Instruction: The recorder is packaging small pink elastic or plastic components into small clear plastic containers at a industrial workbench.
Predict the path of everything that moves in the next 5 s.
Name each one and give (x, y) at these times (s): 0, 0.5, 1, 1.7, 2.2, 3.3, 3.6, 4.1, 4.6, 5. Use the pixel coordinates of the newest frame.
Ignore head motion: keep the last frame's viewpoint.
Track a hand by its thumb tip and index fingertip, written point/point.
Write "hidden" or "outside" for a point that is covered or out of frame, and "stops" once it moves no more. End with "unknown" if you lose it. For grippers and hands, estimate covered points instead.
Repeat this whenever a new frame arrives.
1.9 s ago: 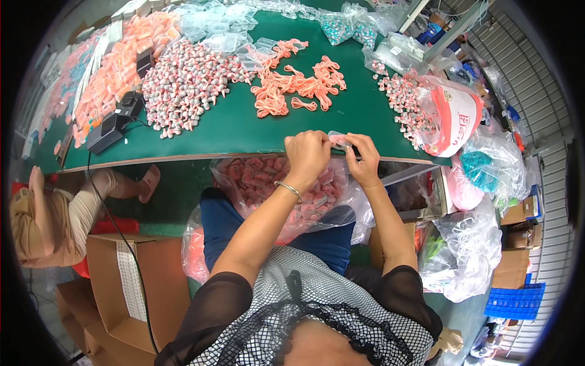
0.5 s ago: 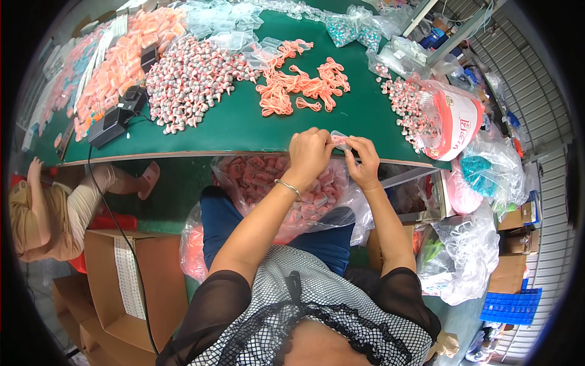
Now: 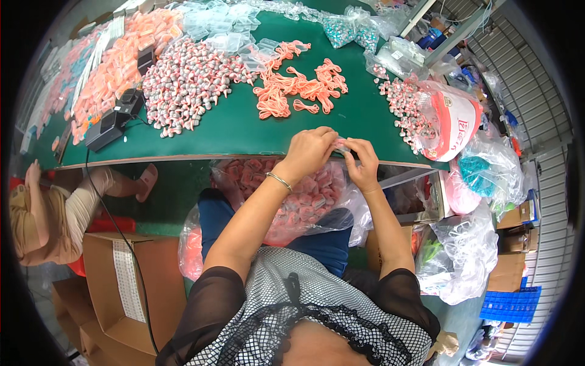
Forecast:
small clear plastic case: (340, 144) (341, 144) (337, 143) (336, 143) (337, 142) (337, 141) (337, 143) (333, 145) (337, 149) (331, 154)
left hand: (334, 145)/(336, 136) (335, 145)/(338, 135) (325, 150)/(326, 142) (330, 165)/(330, 147) (331, 147)/(328, 145) (332, 142)/(337, 132) (330, 142)/(334, 131) (321, 142)/(327, 134) (328, 152)/(333, 138) (323, 158)/(324, 146)
right hand: (346, 153)/(346, 143) (347, 152)/(347, 142) (346, 153)/(346, 144) (345, 154)/(346, 144) (344, 152)/(345, 143) (345, 151)/(346, 142) (343, 153)/(345, 142) (342, 156)/(342, 146) (339, 158)/(344, 144) (330, 162)/(333, 149)

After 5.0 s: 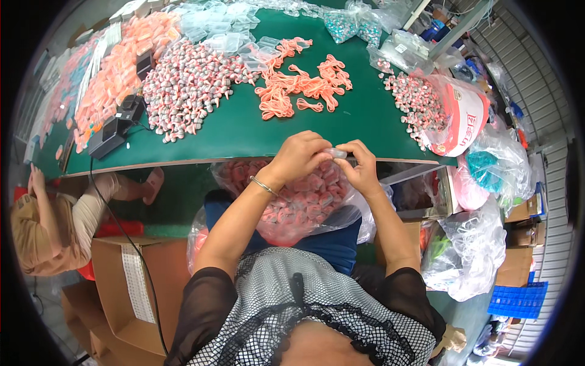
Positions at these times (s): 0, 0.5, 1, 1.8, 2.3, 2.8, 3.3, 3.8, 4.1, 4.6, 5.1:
small clear plastic case: (336, 153) (321, 146) (318, 143) (311, 157) (319, 161) (302, 159) (312, 196) hidden hidden hidden hidden
small clear plastic case: hidden hidden hidden hidden hidden hidden hidden (264, 56) (266, 59) (311, 132) (308, 133)
left hand: (329, 157)/(329, 146) (315, 153)/(315, 137) (308, 141)/(311, 132) (296, 152)/(310, 132) (311, 167)/(311, 152) (297, 171)/(295, 158) (309, 200)/(311, 193) (309, 190)/(310, 185) (263, 135)/(263, 129) (251, 80)/(250, 80) (242, 110)/(244, 107)
right hand: (336, 161)/(339, 148) (325, 156)/(327, 138) (321, 154)/(326, 133) (318, 165)/(317, 145) (322, 168)/(321, 152) (319, 142)/(315, 127) (307, 124)/(302, 119) (264, 76)/(263, 67) (271, 72)/(273, 67) (317, 151)/(317, 143) (399, 107)/(400, 102)

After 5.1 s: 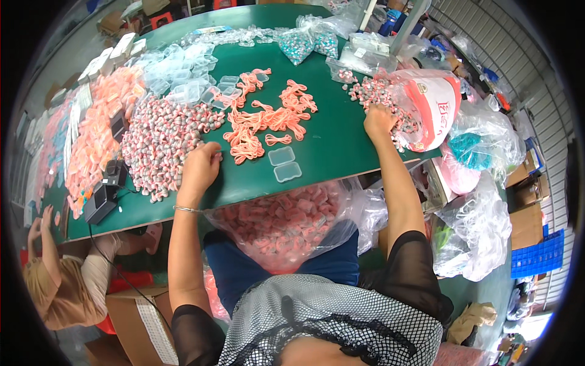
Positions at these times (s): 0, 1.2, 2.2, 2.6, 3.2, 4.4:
coiled pink cord: (278, 139) (277, 139) (282, 173) stops
gray and pink earplug: (218, 156) (290, 169) hidden hidden hidden hidden
left hand: (217, 155)/(218, 152) (287, 177)/(281, 167) (288, 183)/(280, 165) stops
right hand: (371, 112)/(371, 107) (296, 147)/(292, 142) (295, 169)/(294, 163) (299, 168)/(298, 163) stops

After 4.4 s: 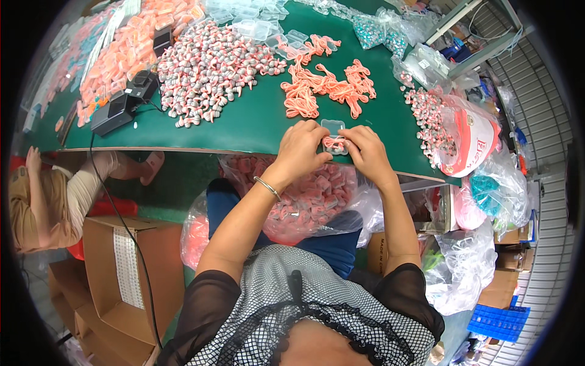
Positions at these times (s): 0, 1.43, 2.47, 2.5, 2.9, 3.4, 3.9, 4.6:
small clear plastic case: (334, 138) (334, 143) (334, 143) (334, 143) (333, 142) (333, 139) (333, 139) (333, 155)
left hand: (328, 157)/(326, 135) (328, 153)/(323, 136) (325, 147)/(321, 148) (325, 147)/(321, 149) (324, 145)/(320, 146) (323, 141)/(320, 141) (326, 152)/(324, 143) (326, 160)/(323, 150)
right hand: (346, 143)/(344, 138) (343, 151)/(347, 144) stops

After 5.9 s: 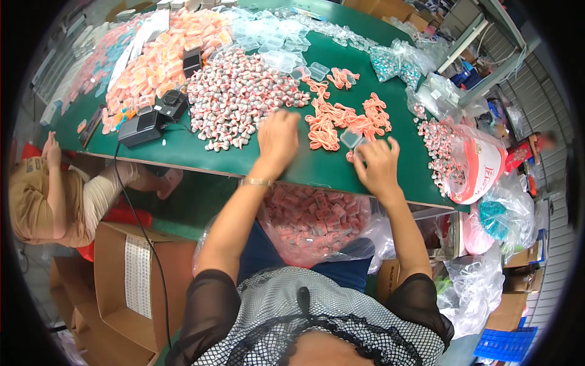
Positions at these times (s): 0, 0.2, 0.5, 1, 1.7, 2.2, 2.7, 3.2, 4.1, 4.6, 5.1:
small clear plastic case: (355, 141) (353, 156) (362, 154) (373, 171) stops
coiled pink cord: (350, 156) (349, 163) (350, 166) (352, 167) (352, 167) (352, 167) (351, 168) (375, 160) (380, 177) stops
gray and pink earplug: hidden hidden hidden hidden (354, 174) (359, 176) (365, 177) (369, 179) hidden hidden hidden
gray and pink earplug: hidden hidden hidden hidden (406, 166) (397, 170) (386, 174) (375, 178) hidden hidden hidden
left hand: (296, 125)/(299, 120) (299, 100)/(296, 100) (293, 113)/(290, 111) (297, 151)/(297, 144) (352, 176)/(353, 172) (368, 180)/(369, 175) (330, 166)/(333, 161) (359, 177)/(362, 155) (371, 184)/(374, 173) stops
right hand: (356, 152)/(361, 150) (347, 172)/(355, 169) (351, 167)/(361, 170) (404, 162)/(405, 162) (407, 165)/(409, 164) (376, 177)/(374, 174) (358, 163)/(351, 158) (377, 163)/(377, 159) (382, 176)/(382, 172) (382, 175)/(382, 172) (380, 165)/(383, 155)

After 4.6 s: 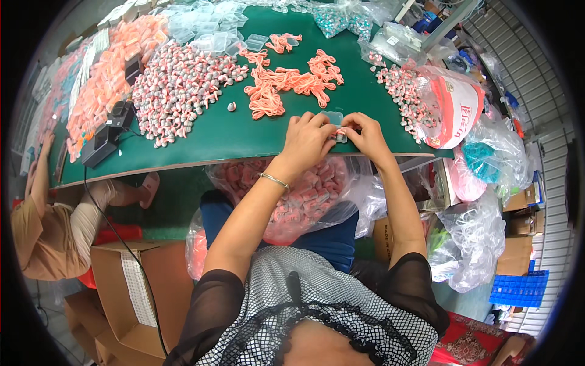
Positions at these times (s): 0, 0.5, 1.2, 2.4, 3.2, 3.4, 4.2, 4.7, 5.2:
small clear plastic case: (335, 127) (336, 126) (332, 133) (331, 132) (330, 130) (328, 131) (315, 144) (298, 180) hidden
left hand: (331, 142)/(334, 131) (331, 143)/(335, 131) (325, 138)/(321, 125) (321, 133)/(318, 134) (324, 133)/(318, 135) (318, 136)/(315, 135) (308, 148)/(306, 139) (295, 183)/(296, 178) (279, 163)/(280, 157)
right hand: (343, 131)/(343, 127) (340, 121)/(341, 110) (343, 139)/(344, 131) (339, 139)/(341, 134) (338, 139)/(340, 133) (337, 140)/(339, 134) (316, 151)/(316, 139) (243, 108)/(236, 98) (230, 47)/(226, 26)

